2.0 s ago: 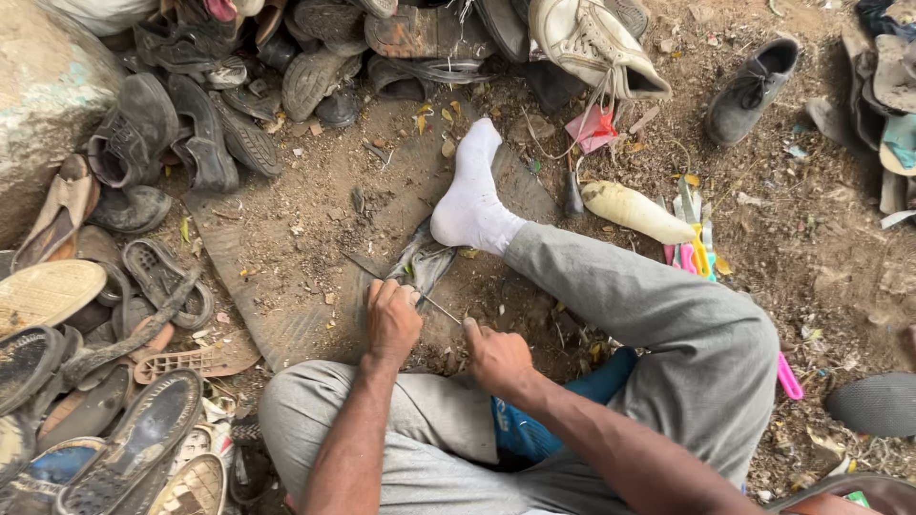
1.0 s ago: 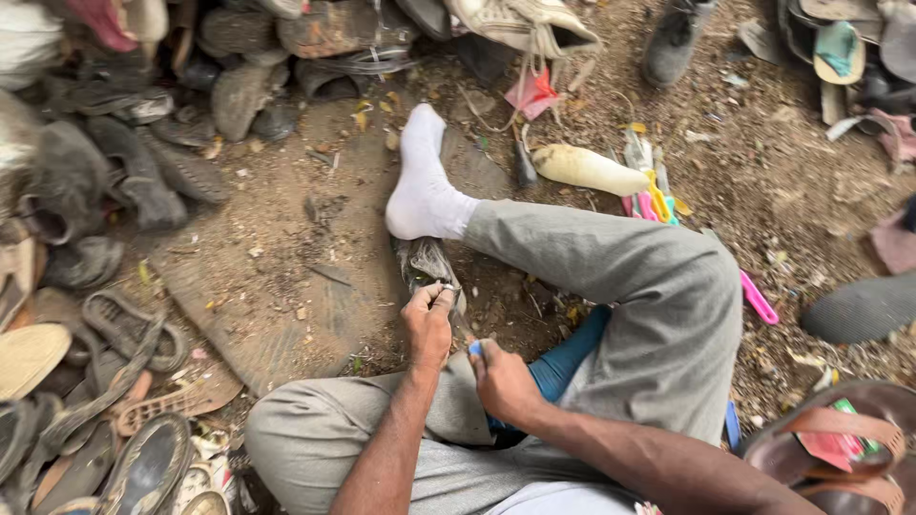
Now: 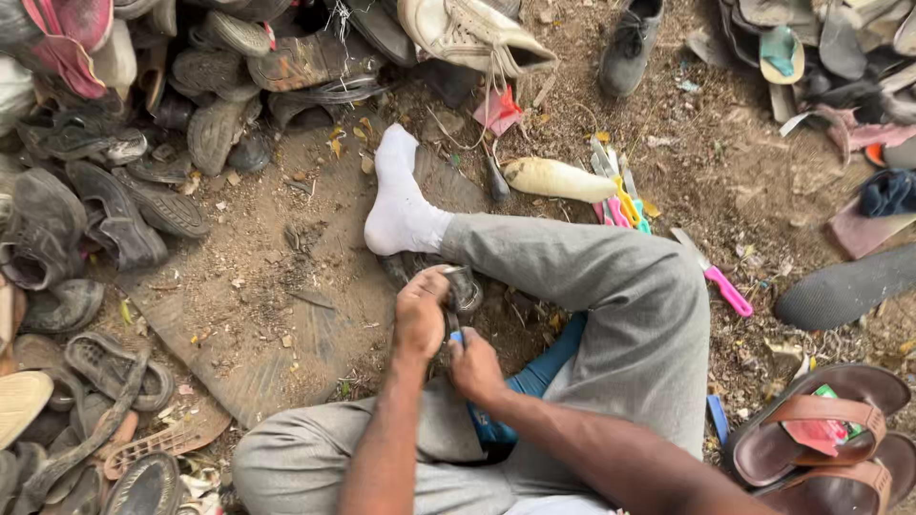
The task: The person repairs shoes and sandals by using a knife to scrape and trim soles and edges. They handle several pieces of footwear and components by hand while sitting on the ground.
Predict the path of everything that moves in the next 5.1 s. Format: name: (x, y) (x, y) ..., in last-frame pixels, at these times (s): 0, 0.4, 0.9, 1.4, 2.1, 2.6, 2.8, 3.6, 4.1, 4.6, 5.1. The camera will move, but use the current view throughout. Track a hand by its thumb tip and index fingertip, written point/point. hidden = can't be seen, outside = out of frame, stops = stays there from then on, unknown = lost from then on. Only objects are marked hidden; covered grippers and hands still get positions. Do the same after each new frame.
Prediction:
blue-handled knife: (454, 328) (465, 335) (407, 289) (420, 306) (421, 324) (443, 358) (425, 342) (441, 335) (445, 354) (436, 332) (361, 286)
worn gray shoe upper: (441, 283) (426, 295) (393, 318) (393, 323) (393, 326) (392, 327) (389, 325) (364, 278) (353, 285) (368, 328) (348, 310)
left hand: (443, 275)/(452, 269) (451, 325)/(441, 323) (389, 279)/(383, 282) (373, 284)/(376, 291) (375, 288)/(379, 301) (366, 290)/(371, 288) (361, 288)/(368, 284) (392, 275)/(363, 276) (374, 285)/(358, 276) (333, 323)/(335, 329) (343, 296)/(311, 331)
right hand: (451, 337)/(457, 332) (463, 345)/(465, 348) (415, 296)/(415, 294) (432, 319)/(436, 318) (443, 339)/(442, 330) (457, 367)/(459, 363) (432, 352)/(439, 356) (447, 339)/(445, 336) (451, 364)/(456, 358) (446, 353)/(446, 337) (371, 292)/(364, 282)

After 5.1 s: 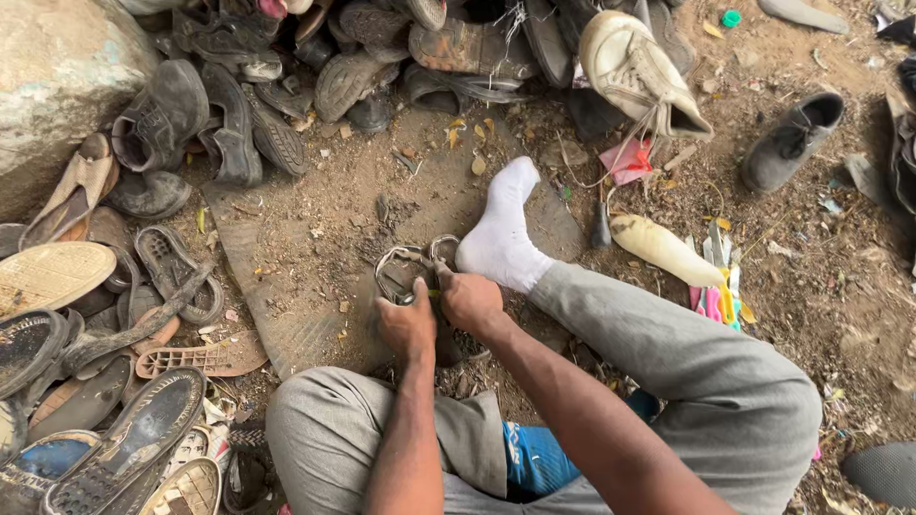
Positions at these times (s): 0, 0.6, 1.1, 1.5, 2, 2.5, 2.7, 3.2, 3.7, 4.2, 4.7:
blue-handled knife: (439, 272) (456, 309) (476, 350) (487, 365) (497, 315) (496, 319) (494, 315) (487, 308) (495, 316) (511, 320) (514, 306)
worn gray shoe upper: (418, 290) (405, 293) (405, 311) (403, 320) (410, 275) (438, 273) (439, 273) (444, 272) (356, 278) hidden hidden
worn brown shoe sole: (451, 266) (451, 266) (451, 266) (451, 266) (451, 266) (451, 266) (451, 266) (451, 266) (451, 266) (451, 266) (410, 300)
left hand: (420, 276)/(373, 296) (404, 282)/(379, 303) (394, 293)/(372, 317) (384, 298)/(367, 315) (425, 289)/(408, 295) (450, 305)/(432, 292) (456, 309)/(431, 289) (455, 309)/(432, 281) (363, 303)/(352, 276) (532, 163)/(529, 158) (389, 303)/(398, 294)
right hand: (449, 282)/(442, 269) (471, 339)/(457, 323) (499, 378)/(478, 345) (513, 394)/(492, 364) (518, 339)/(503, 310) (512, 335)/(503, 316) (510, 328)/(501, 313) (505, 324)/(492, 308) (522, 338)/(501, 313) (537, 343)/(511, 316) (533, 333)/(517, 304)

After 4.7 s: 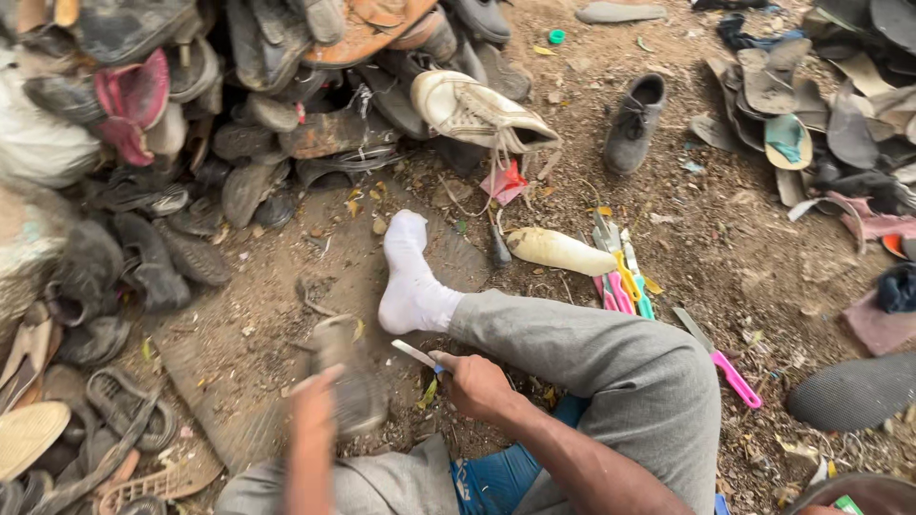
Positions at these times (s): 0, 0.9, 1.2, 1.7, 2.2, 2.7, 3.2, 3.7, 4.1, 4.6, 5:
blue-handled knife: (426, 359) (620, 130) (521, 242) (380, 362) (399, 388) (385, 377) (384, 374) (389, 382) (397, 380) (417, 405) (435, 407)
black lace-up shoe: (634, 123) (620, 115) (458, 229) (333, 393) (352, 375) (369, 356) (358, 355) (368, 355) (375, 356) (396, 362) (416, 355)
left hand: (329, 383)/(338, 372) (345, 345)/(341, 361) (334, 345)/(321, 340) (332, 399)/(335, 396) (368, 382)/(365, 380) (372, 372)/(371, 381) (369, 376)/(364, 379) (372, 368)/(368, 374) (378, 369)/(373, 373) (394, 373)/(394, 369) (419, 364)/(421, 361)
right hand: (448, 380)/(431, 356) (597, 158)/(638, 161) (498, 264)/(506, 252) (383, 382)/(393, 364) (415, 409)/(425, 406) (406, 403)/(400, 385) (406, 402)/(402, 380) (401, 406)/(404, 391) (410, 401)/(412, 394) (421, 426)/(423, 422) (436, 430)/(444, 425)

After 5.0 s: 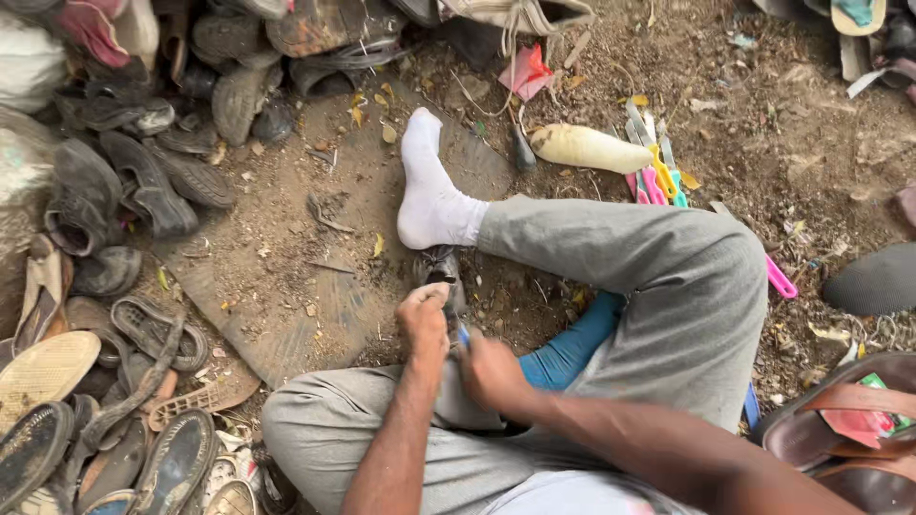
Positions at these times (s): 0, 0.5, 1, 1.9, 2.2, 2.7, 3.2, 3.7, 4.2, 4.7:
blue-handled knife: (461, 329) (473, 346) (481, 338) (454, 285) (460, 291) (433, 288) (424, 283) (451, 311) (465, 360) (456, 356)
black lace-up shoe: (441, 276) (456, 284) (466, 284) (435, 274) (434, 281) (411, 274) (402, 285) (399, 289) (403, 293) (390, 305)
left hand: (442, 287)/(443, 284) (449, 281)/(454, 280) (463, 315)/(465, 299) (443, 276)/(433, 280) (439, 273)/(430, 275) (418, 271)/(414, 281) (400, 259)/(398, 269) (378, 265)/(380, 272) (372, 266)/(382, 269) (333, 283)/(355, 271)
right hand: (464, 350)/(471, 346) (475, 367)/(480, 355) (483, 352)/(484, 351) (462, 289)/(468, 292) (465, 298)/(469, 302) (443, 300)/(440, 291) (426, 289)/(432, 287) (465, 327)/(468, 315) (473, 370)/(476, 366) (480, 376)/(479, 363)

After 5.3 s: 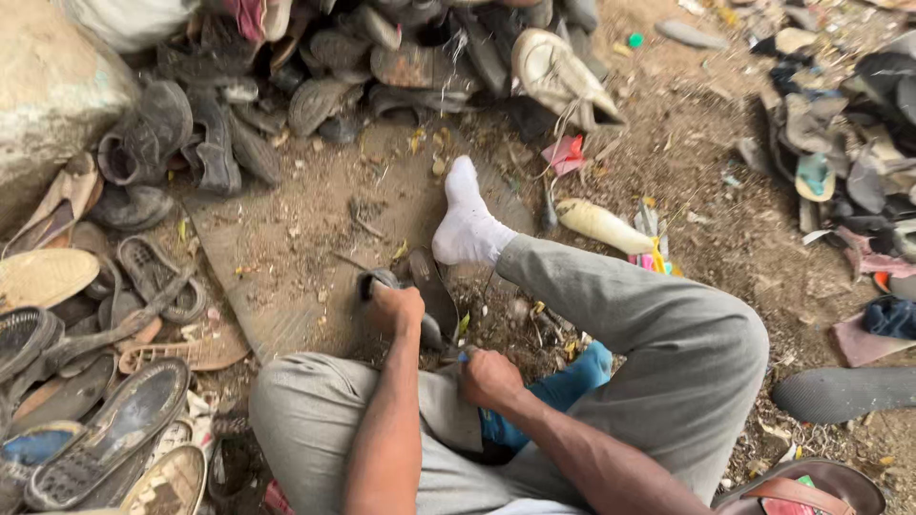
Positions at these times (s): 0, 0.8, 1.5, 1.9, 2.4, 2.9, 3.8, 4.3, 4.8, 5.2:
blue-handled knife: (461, 358) (672, 224) (435, 265) (417, 258) (434, 304) (468, 311) (599, 177) (601, 58) (451, 255) (490, 306)
black lace-up shoe: (396, 302) (393, 294) (389, 285) (391, 280) (385, 302) (405, 252) hidden hidden hidden hidden
dark insole: (432, 290) (685, 183) hidden hidden hidden hidden hidden hidden hidden hidden
white lace-up sneaker: (564, 79) (564, 79) (564, 79) (564, 79) (564, 79) (564, 79) (564, 79) (544, 50) (362, 236) (390, 229)
left hand: (404, 290)/(388, 287) (404, 296)/(393, 294) (407, 285)/(386, 291) (410, 282)/(386, 289) (390, 289)/(377, 291) (407, 275)/(405, 282) (378, 252)/(381, 252) (402, 234)/(396, 233) (378, 274)/(369, 262) (386, 268)/(369, 276)
right hand: (468, 360)/(473, 359) (634, 214)/(628, 223) (455, 276)/(443, 269) (433, 276)/(422, 263) (460, 314)/(461, 318) (495, 332)/(489, 315) (570, 199)/(573, 213) (568, 94)/(571, 98) (422, 271)/(436, 277) (494, 317)/(492, 332)

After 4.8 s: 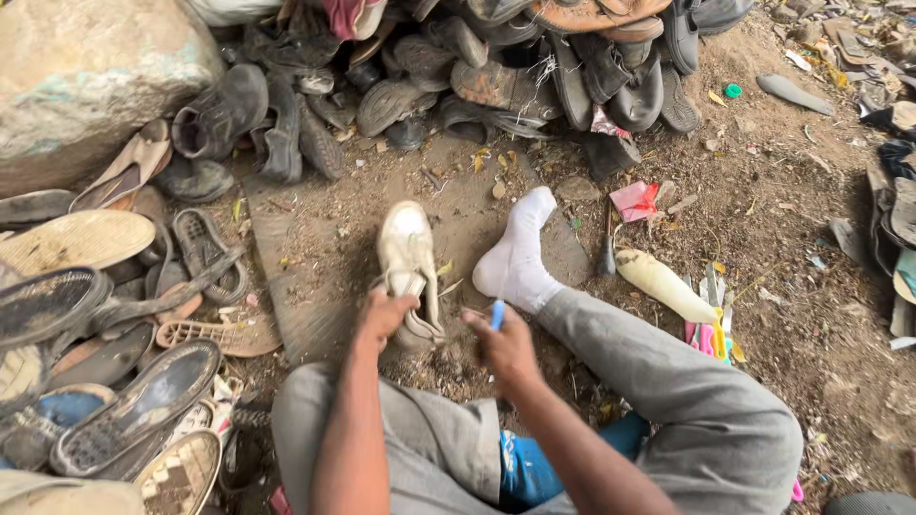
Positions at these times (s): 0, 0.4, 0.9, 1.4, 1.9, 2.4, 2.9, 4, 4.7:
blue-handled knife: (498, 306) (528, 366) (518, 360) (514, 344) (482, 324) (490, 338) (488, 347) (484, 370) (497, 366)
white lace-up sneaker: (409, 269) (439, 264) (460, 277) (460, 284) (464, 284) (465, 285) (466, 285) (472, 289) (500, 301)
left hand: (416, 305)/(408, 288) (426, 302)/(407, 306) (439, 305)/(438, 308) (440, 305)/(435, 293) (442, 326)/(443, 330) (452, 325)/(449, 337) (446, 321)/(446, 335) (463, 329)/(453, 330) (504, 327)/(504, 327)
right hand: (465, 318)/(478, 326) (531, 379)/(525, 394) (523, 381)/(524, 377) (518, 355)/(519, 349) (491, 340)/(488, 330) (502, 365)/(503, 345) (503, 380)/(500, 355) (486, 378)/(488, 385) (497, 380)/(498, 378)

